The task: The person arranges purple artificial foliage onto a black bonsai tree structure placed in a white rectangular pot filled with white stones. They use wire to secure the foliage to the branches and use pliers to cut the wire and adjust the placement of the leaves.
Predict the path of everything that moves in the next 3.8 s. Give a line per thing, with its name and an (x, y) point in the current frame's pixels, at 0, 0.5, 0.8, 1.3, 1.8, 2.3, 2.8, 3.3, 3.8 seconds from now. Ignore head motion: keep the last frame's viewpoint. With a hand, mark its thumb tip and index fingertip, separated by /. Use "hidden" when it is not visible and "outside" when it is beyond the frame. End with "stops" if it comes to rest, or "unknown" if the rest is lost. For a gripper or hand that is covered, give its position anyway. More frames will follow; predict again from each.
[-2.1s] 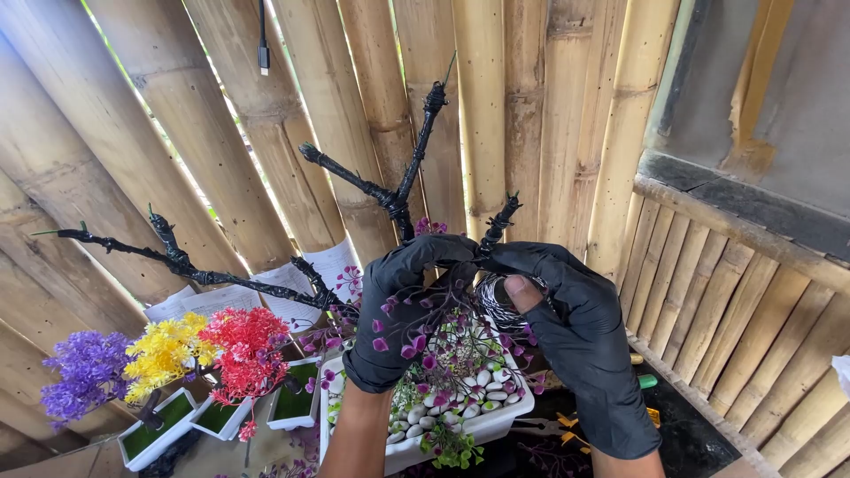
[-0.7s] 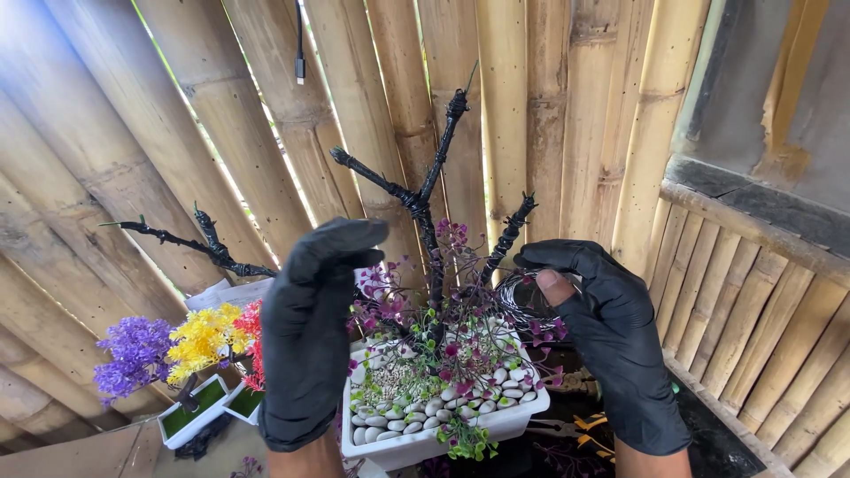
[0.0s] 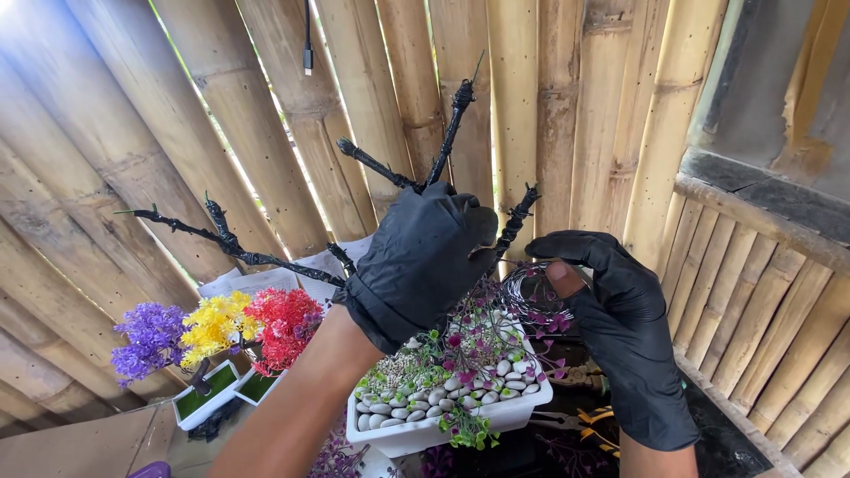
left hand: (486, 239)/(473, 241) (479, 239)/(472, 252) (485, 234)/(473, 250) (485, 231)/(476, 246) (486, 249)/(486, 231) (505, 247)/(501, 213) (496, 245)/(498, 228) (499, 236)/(498, 223) (499, 242)/(497, 230)
right hand: (551, 261)/(541, 249) (540, 265)/(527, 251) (538, 263)/(528, 251) (526, 279)/(522, 246) (519, 275)/(521, 245) (533, 231)/(527, 225) (507, 252)/(514, 244) (503, 265)/(518, 244) (512, 246)/(516, 238)

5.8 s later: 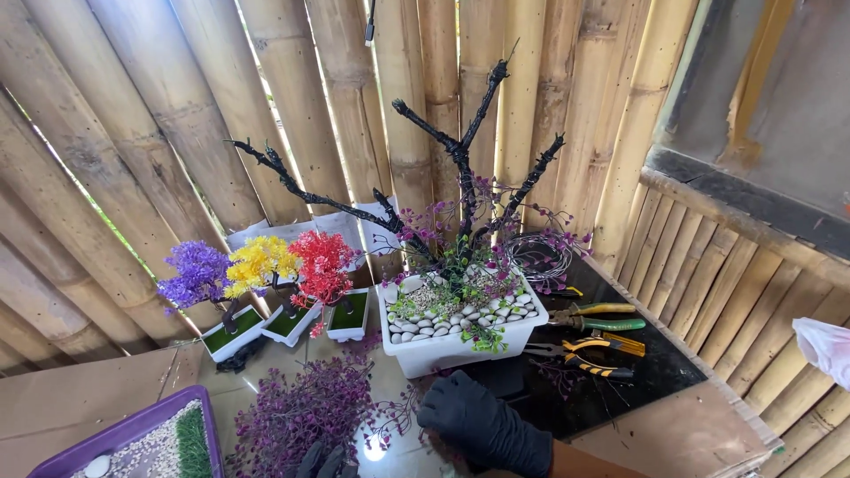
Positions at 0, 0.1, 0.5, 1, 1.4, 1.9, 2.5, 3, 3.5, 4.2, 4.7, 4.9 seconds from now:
purple foliage sprig: (396, 417) (397, 418) (441, 421) (443, 424) (440, 428) (510, 403) stops
purple foliage sprig: hidden hidden hidden hidden hidden (335, 407) (381, 403) (398, 400) (445, 422) (531, 362) (621, 207) (608, 209)
right hand: (433, 418)/(433, 421) (418, 420)/(417, 419) (450, 368)/(435, 375) (460, 378)/(458, 376) (435, 423)/(425, 414) (348, 422)/(349, 417) (385, 391)/(379, 387) (385, 417)/(376, 415) (444, 396)/(417, 392) (464, 346)/(461, 340) (568, 190)/(572, 191) (552, 199)/(559, 199)

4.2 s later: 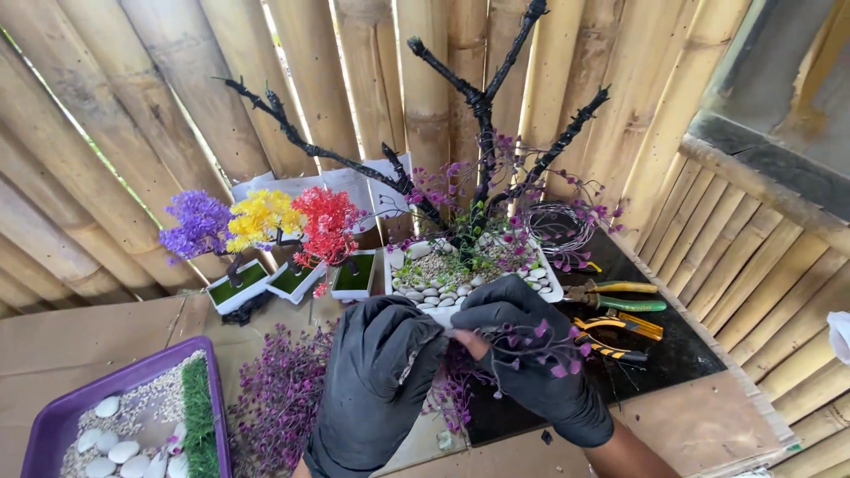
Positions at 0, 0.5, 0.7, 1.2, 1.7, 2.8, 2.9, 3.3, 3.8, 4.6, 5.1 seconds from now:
purple foliage sprig: (534, 348) (659, 178) (641, 180) (621, 192) (614, 195) (594, 210) (594, 213) (593, 220) (592, 221) (590, 216) (585, 225)
left hand: (438, 340)/(434, 331) (533, 155)/(529, 107) (561, 138)/(555, 111) (555, 164)/(560, 116) (543, 169)/(556, 115) (540, 163)/(556, 123) (541, 162)/(553, 122) (538, 161)/(552, 125) (542, 157)/(549, 127) (536, 160)/(551, 109) (537, 174)/(551, 113)
right hand: (462, 325)/(458, 318) (597, 155)/(602, 156) (578, 165)/(585, 165) (549, 170)/(576, 167) (548, 174)/(577, 162) (549, 166)/(575, 160) (539, 176)/(567, 164) (534, 200)/(561, 177) (520, 205)/(547, 172) (531, 210)/(559, 159) (606, 172)/(615, 155)

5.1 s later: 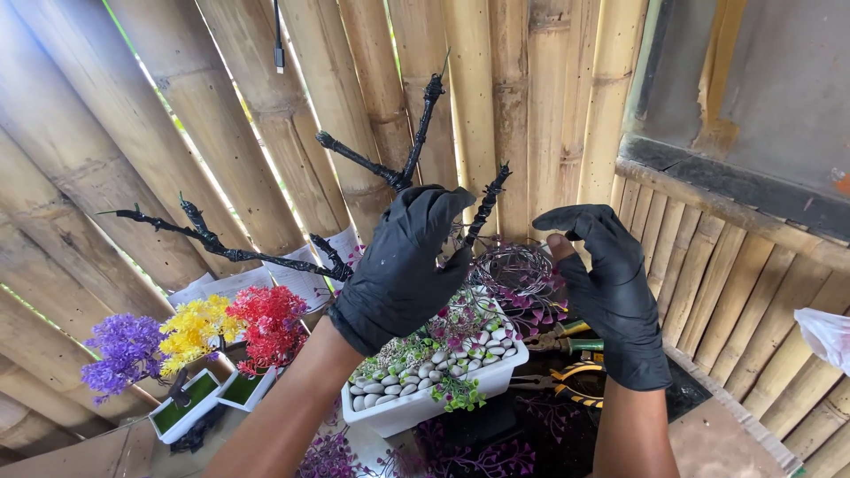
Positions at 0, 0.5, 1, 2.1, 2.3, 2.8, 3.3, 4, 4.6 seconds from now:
purple foliage sprig: (529, 295) (525, 291) (524, 287) (508, 291) (511, 291) stops
orange and black needle-nose pliers: (563, 382) (563, 382) (563, 382) (563, 382) (563, 382) (563, 382) (568, 390) (593, 378) (636, 313)
left hand: (471, 248)/(467, 190) (485, 306)/(481, 280) (488, 316)/(485, 299) (419, 309)/(413, 266) (401, 324)/(398, 290) (388, 392)/(389, 379) (369, 356)/(376, 344) (471, 219)/(450, 168) (490, 216)/(472, 189)
right hand: (536, 238)/(542, 220) (527, 284)/(519, 262) (545, 257)/(536, 249) (499, 279)/(504, 271) (524, 273)/(528, 271) (512, 472)/(508, 447) (583, 408)/(591, 399) (608, 390)/(602, 376) (653, 348)/(648, 344)

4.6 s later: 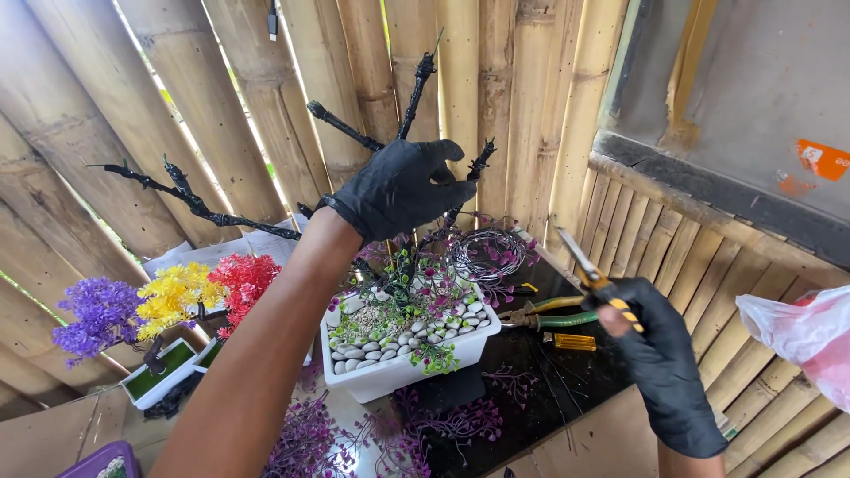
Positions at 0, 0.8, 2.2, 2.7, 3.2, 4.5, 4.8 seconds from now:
orange and black needle-nose pliers: (594, 279) (506, 248) (471, 265) (468, 266) (467, 267) (469, 266) (479, 264)
left hand: (470, 188)/(455, 163) (476, 198)/(471, 183) (470, 184)/(463, 191) (473, 185)/(464, 194) (472, 183)/(457, 200) (471, 183)/(447, 204) (476, 184)/(461, 195)
right hand: (605, 309)/(601, 306) (490, 293)/(515, 246) (450, 299)/(475, 285) (444, 310)/(471, 294) (443, 305)/(468, 299) (445, 307)/(466, 289) (458, 307)/(482, 280)

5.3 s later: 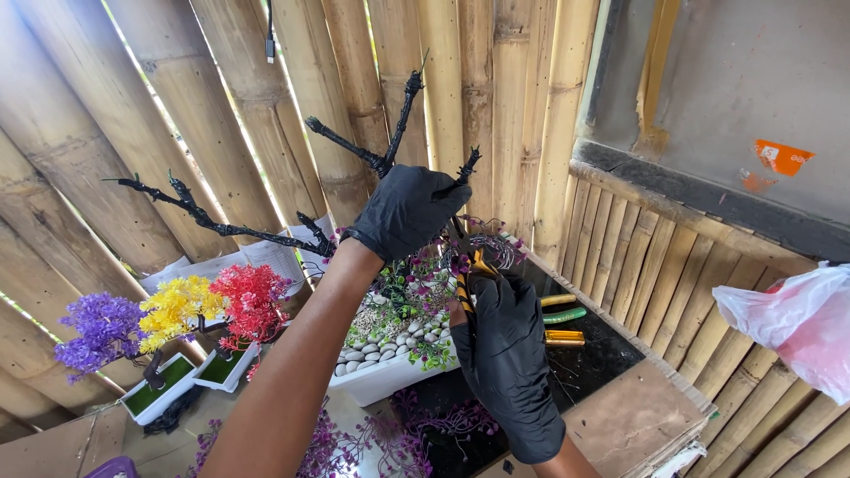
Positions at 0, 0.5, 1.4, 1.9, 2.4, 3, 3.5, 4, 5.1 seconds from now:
orange and black needle-nose pliers: (470, 263) (467, 267) (467, 266) (474, 264) (481, 263) (469, 266) (480, 260) (475, 267) (506, 380)
left hand: (465, 188)/(449, 203) (467, 190)/(448, 208) (466, 190)/(439, 211) (464, 188)/(441, 208) (465, 189)/(442, 208) (466, 191)/(442, 211) (465, 190)/(444, 210) (467, 192)/(444, 214) (424, 432)/(404, 439)
right hand: (450, 306)/(473, 280) (445, 308)/(466, 288) (444, 307)/(464, 288) (456, 307)/(476, 279) (470, 306)/(482, 281) (452, 308)/(468, 286) (474, 304)/(486, 277) (460, 316)/(478, 291) (514, 401)/(508, 385)

